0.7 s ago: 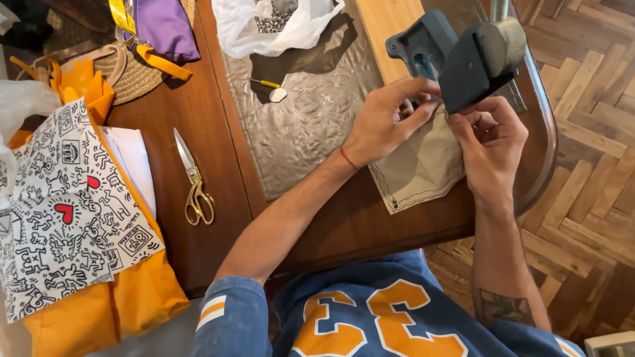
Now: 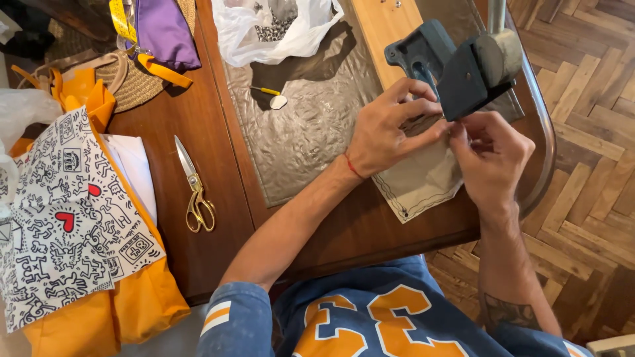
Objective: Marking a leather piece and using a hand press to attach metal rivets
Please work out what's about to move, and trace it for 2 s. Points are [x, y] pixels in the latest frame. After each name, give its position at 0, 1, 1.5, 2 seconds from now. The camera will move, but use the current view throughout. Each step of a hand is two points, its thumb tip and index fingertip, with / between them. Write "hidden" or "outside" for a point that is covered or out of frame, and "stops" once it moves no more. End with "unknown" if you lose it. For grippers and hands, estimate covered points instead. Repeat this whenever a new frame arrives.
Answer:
metal hand press lever: [497, 18] hidden hidden [553, 173]
left hand: [443, 119]/[440, 113] [450, 124]/[444, 107] [437, 125]/[427, 95] [451, 29]/[434, 45]

